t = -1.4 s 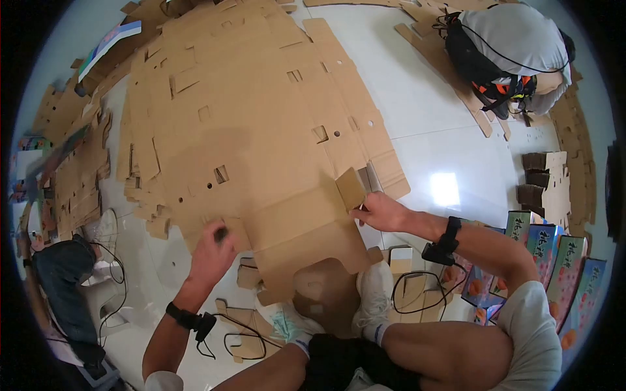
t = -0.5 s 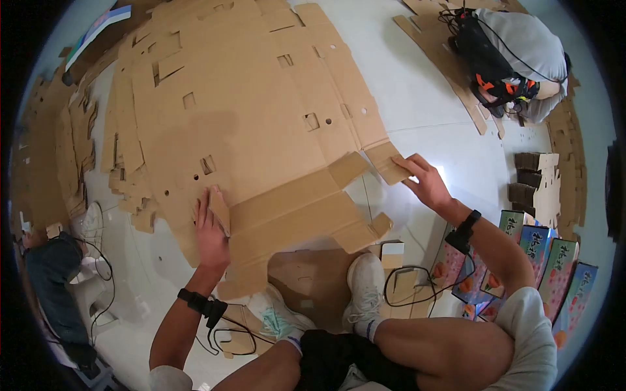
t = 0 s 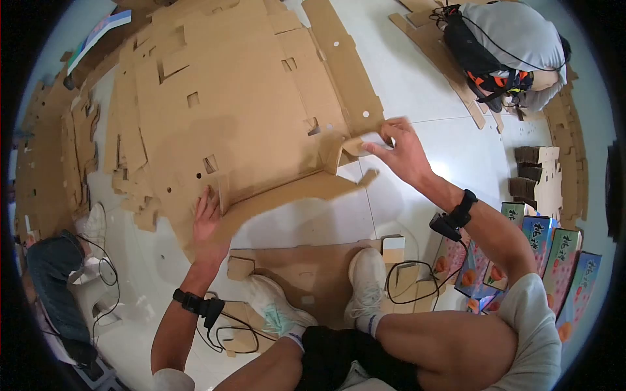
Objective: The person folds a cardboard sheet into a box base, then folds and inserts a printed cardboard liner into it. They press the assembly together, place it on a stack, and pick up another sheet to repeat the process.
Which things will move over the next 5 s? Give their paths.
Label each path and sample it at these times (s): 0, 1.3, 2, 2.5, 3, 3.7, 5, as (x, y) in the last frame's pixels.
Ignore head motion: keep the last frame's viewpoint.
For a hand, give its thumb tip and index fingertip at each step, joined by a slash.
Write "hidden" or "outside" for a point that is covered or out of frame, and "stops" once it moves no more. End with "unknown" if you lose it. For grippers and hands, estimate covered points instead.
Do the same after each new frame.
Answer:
printed cardboard fruit box blank: (252, 125) (245, 133) (300, 149) (359, 155) (274, 149) (272, 140) (269, 135)
left hand: (231, 218)/(221, 194) (200, 236)/(200, 227) (249, 257)/(239, 252) (304, 307)/(290, 324) (272, 261)/(290, 256) (292, 219)/(324, 191) (304, 201)/(317, 179)
right hand: (368, 146)/(381, 137) (320, 161)/(324, 130) (370, 201)/(367, 176) (390, 231)/(384, 205) (332, 205)/(335, 166) (375, 207)/(345, 185) (350, 176)/(350, 164)

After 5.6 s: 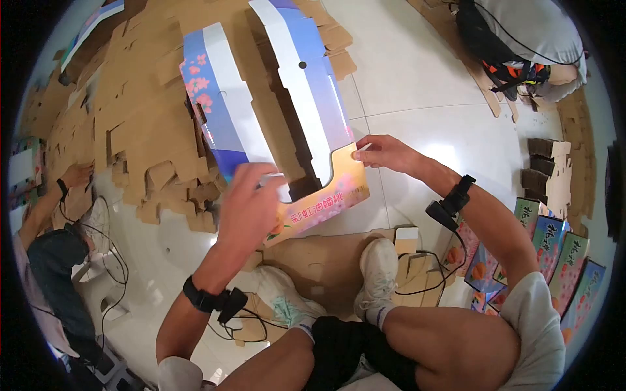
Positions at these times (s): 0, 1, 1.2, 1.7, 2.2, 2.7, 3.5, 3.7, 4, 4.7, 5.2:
printed cardboard fruit box blank: (274, 119) (272, 121) (273, 124) (274, 124) (273, 124) (273, 117) (279, 133) (289, 158) (273, 160) (298, 174) (311, 191)
left hand: (268, 186)/(278, 176) (239, 206)/(229, 190) (226, 213)/(224, 202) (228, 204)/(228, 200) (235, 207)/(237, 195) (248, 213)/(237, 193) (246, 203)/(219, 177) (230, 218)/(218, 203) (220, 133)/(195, 106) (261, 106)/(246, 93) (281, 117)/(270, 121)
right hand: (353, 154)/(356, 153) (354, 158)/(360, 144) (354, 156)/(359, 143) (356, 157)/(358, 145) (355, 160)/(360, 150) (354, 162)/(360, 152) (318, 171)/(348, 134) (329, 209)/(354, 165) (342, 199)/(362, 149) (299, 110)/(308, 72) (338, 107)/(344, 106)

